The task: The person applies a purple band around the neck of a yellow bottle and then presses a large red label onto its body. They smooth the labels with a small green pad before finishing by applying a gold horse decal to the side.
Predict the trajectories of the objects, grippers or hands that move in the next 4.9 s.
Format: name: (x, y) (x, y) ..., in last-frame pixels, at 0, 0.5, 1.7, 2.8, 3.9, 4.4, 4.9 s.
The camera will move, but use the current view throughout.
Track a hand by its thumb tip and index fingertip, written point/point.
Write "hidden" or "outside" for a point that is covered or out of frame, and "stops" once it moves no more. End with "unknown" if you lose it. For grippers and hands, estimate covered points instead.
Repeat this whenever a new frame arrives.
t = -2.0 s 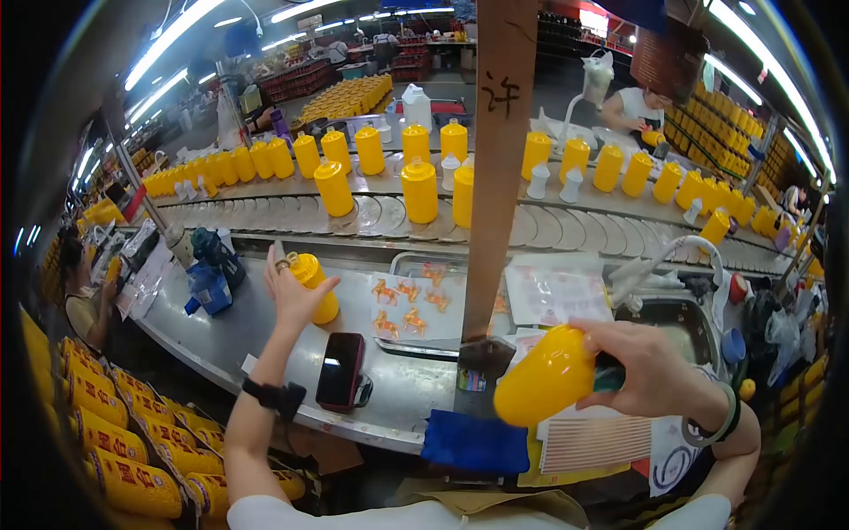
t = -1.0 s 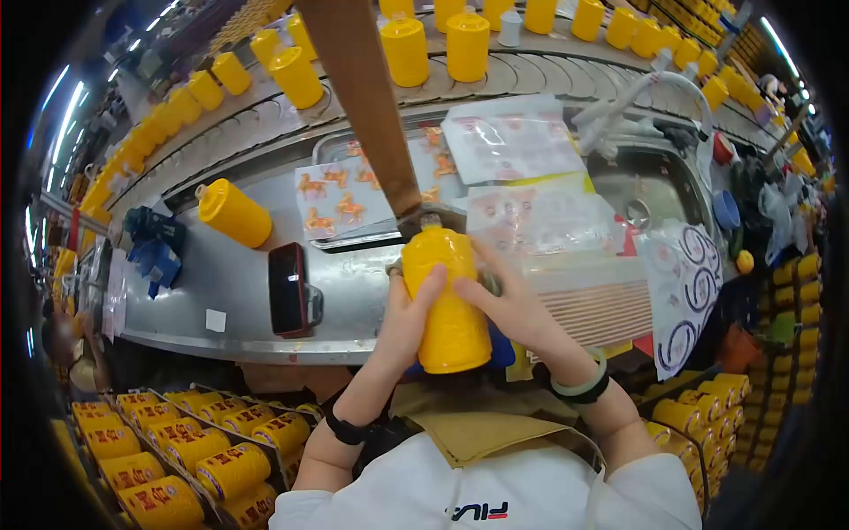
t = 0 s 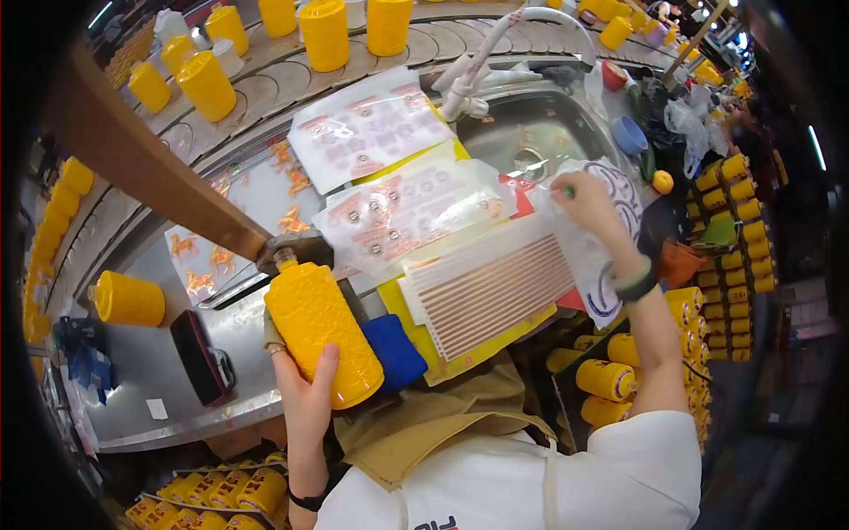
yellow embossed bottle: (322, 333) (322, 332) (318, 332) (305, 323) (295, 311) (298, 313) (301, 315)
purple patterned band decal: hidden hidden hidden (296, 213) (302, 253) (301, 257) (285, 276)
small green pad: (568, 192) hidden hidden (336, 226) (337, 245) (332, 244) (341, 269)
left hand: (329, 347)/(283, 312) (323, 347)/(288, 316) (334, 344)/(277, 300) (341, 325)/(258, 292) (326, 312)/(262, 280) (325, 310)/(268, 280) (324, 314)/(271, 281)
right hand: (553, 196)/(556, 188) (590, 161)/(583, 152) (500, 147)/(506, 143) (294, 253)/(289, 184) (307, 265)/(306, 209) (300, 260)/(302, 213) (307, 280)/(297, 265)

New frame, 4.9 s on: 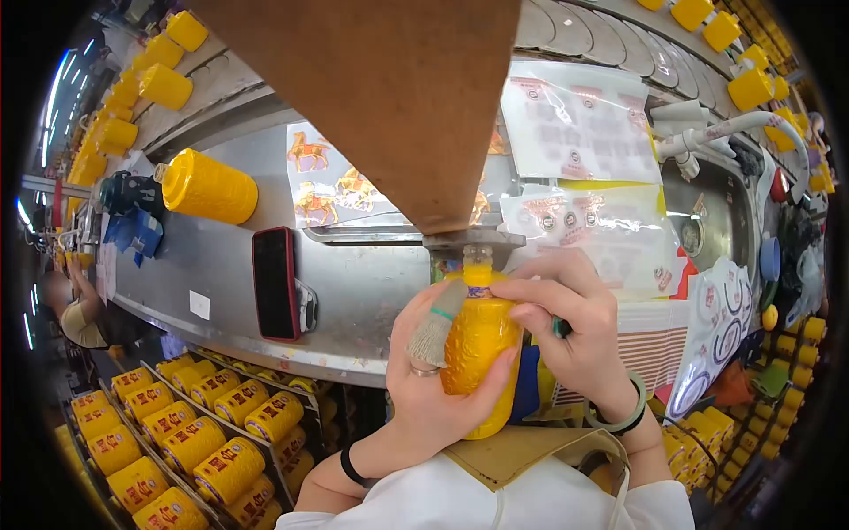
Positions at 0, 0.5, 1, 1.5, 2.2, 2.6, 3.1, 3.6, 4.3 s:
small green pad: (562, 326) (581, 314) (580, 317) (568, 333) (569, 335) (556, 336) (582, 327) (562, 338) (576, 334)
left hand: (503, 353)/(461, 294) (480, 358)/(436, 291) (474, 375)/(433, 292) (495, 364)/(459, 300) (496, 369)/(457, 301) (509, 367)/(473, 301) (482, 367)/(441, 293) (500, 364)/(465, 304) (488, 375)/(441, 294)
right hand: (508, 311)/(505, 289) (531, 301)/(526, 282) (534, 306)/(529, 289) (514, 318)/(509, 298) (520, 318)/(511, 297) (508, 319)/(499, 295) (534, 309)/(528, 288) (508, 323)/(500, 300) (528, 313)/(522, 292)

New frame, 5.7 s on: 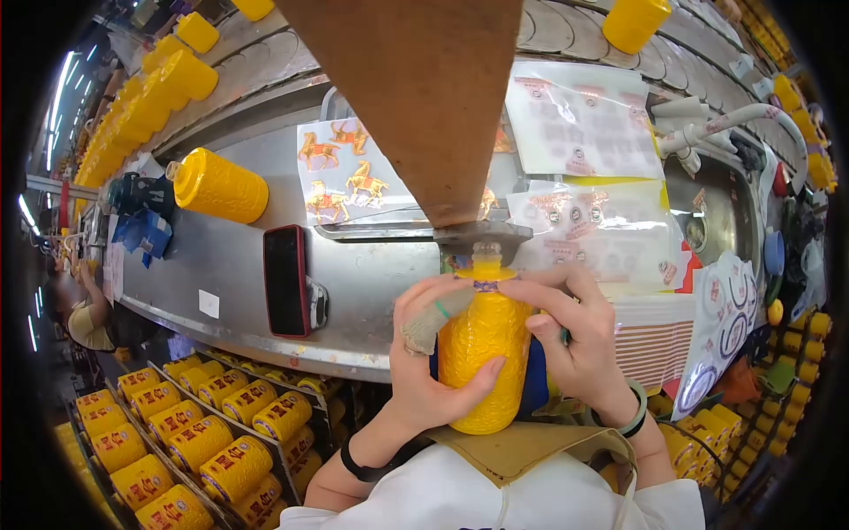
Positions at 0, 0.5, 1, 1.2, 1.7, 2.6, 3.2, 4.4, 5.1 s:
purple patterned band decal: (486, 286) (488, 287) (501, 284) (508, 280) (510, 279) (504, 274) stops
small green pad: (565, 335) (565, 336) (575, 375) (524, 406) (514, 442) (514, 442) (516, 433) (522, 408) (540, 425)
left hand: (495, 355)/(470, 293) (422, 320)/(466, 279) (369, 295)/(457, 254) (408, 292)/(455, 249) (418, 281)/(458, 246) (403, 257)/(451, 258) (416, 262)/(452, 253) (423, 259)/(451, 256) (516, 323)/(499, 279)
right hand: (519, 319)/(509, 287) (523, 317)/(510, 286) (543, 371)/(551, 313) (491, 404)/(531, 321) (517, 408)/(504, 363) (515, 407)/(528, 349) (519, 405)/(532, 344) (512, 398)/(526, 335) (521, 417)/(537, 357)

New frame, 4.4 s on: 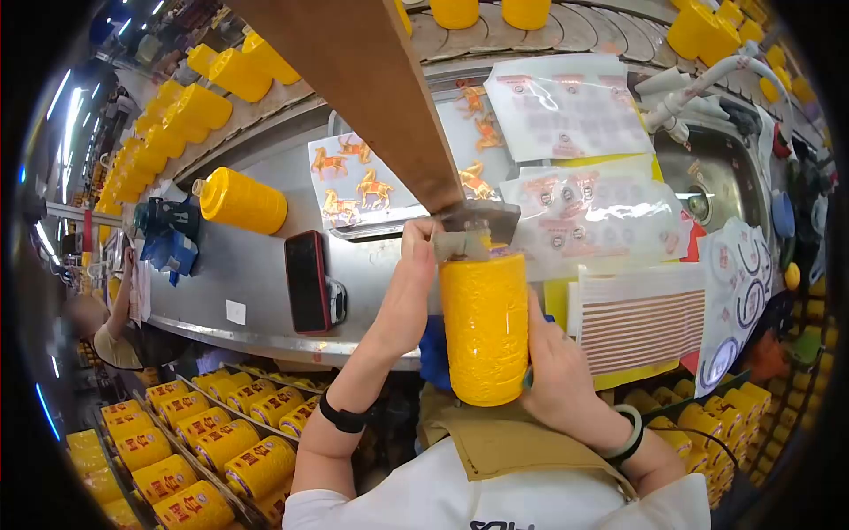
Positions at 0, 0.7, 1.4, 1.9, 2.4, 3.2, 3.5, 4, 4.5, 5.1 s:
yellow embossed bottle: (486, 325) (490, 327) (483, 322) (483, 322) (483, 323) (483, 314) stops
purple patterned band decal: (497, 250) (494, 252) (477, 242) (477, 242) (476, 243) (477, 231) stops
thin gold strip decal: hidden hidden hidden hidden hidden (616, 278) (617, 278) (622, 291) (533, 387) (498, 400)
small green pad: (528, 379) (546, 395) (582, 413) (564, 426) (647, 323) (655, 260) (651, 265) (665, 303) (592, 396) (556, 403)
left hand: (416, 236)/(446, 236) (502, 283)/(483, 246) unknown
right hand: (518, 370)/(524, 306) (529, 391)/(533, 323) (558, 398)/(569, 366) (530, 414)/(545, 378) (619, 325)/(629, 312) (632, 268)/(637, 260) (627, 282)/(632, 271) (632, 303)/(635, 302) (548, 394)/(553, 389) (511, 401)/(523, 398)

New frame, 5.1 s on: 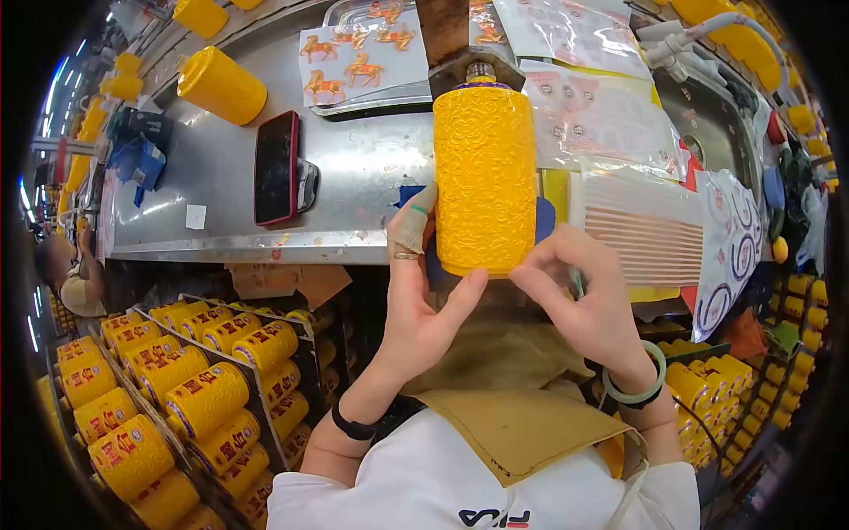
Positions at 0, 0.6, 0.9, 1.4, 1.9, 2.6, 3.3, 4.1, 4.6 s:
small green pad: (576, 281) (576, 279) (575, 277) (574, 277) (575, 278) (588, 272) (607, 278) (610, 274) (603, 271)
left hand: (482, 274)/(433, 189) (474, 276)/(428, 191) (479, 276)/(429, 191) (473, 280)/(480, 269) (469, 279)/(475, 257) (467, 273)/(497, 277) (454, 270)/(437, 238) (461, 269)/(472, 267) (467, 271)/(471, 267)
right hand: (520, 276)/(533, 277) (520, 276)/(531, 276) (522, 275)/(529, 276) (522, 274)/(529, 273) (522, 275)/(530, 273) (538, 273)/(543, 271) (550, 283)/(556, 281) (559, 273)/(568, 273) (555, 270)/(559, 271)

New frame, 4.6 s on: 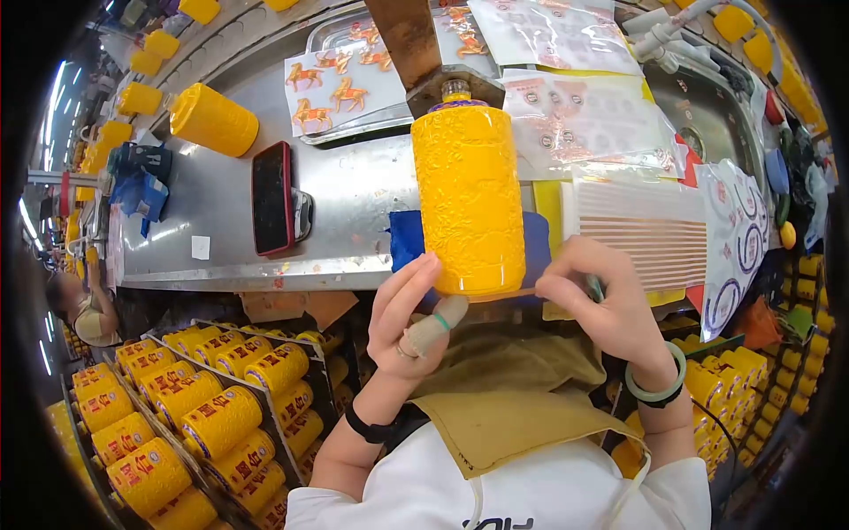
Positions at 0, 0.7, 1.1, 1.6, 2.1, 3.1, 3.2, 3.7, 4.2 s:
thin gold strip decal: (501, 295) (503, 296) (493, 297) (488, 298) (492, 297) (492, 297) (485, 297) (496, 295) (476, 298)
small green pad: (594, 288) (589, 288) (584, 290) (580, 289) (582, 288) (576, 287) (573, 289) (576, 286) (556, 284)
left hand: (457, 294)/(458, 293) (466, 298)/(474, 292) (455, 292)/(447, 276) (455, 291)/(421, 255) (464, 287)/(439, 257) (465, 289)/(465, 280) (457, 289)/(435, 261) (479, 292)/(469, 268) (451, 290)/(429, 256)
right hand: (543, 290)/(549, 289) (537, 288)/(543, 285) (530, 292)/(536, 287) (526, 292)/(532, 287) (527, 290)/(535, 284) (522, 288)/(530, 282) (520, 292)/(529, 288) (522, 288)/(534, 285) (500, 288)/(523, 276)

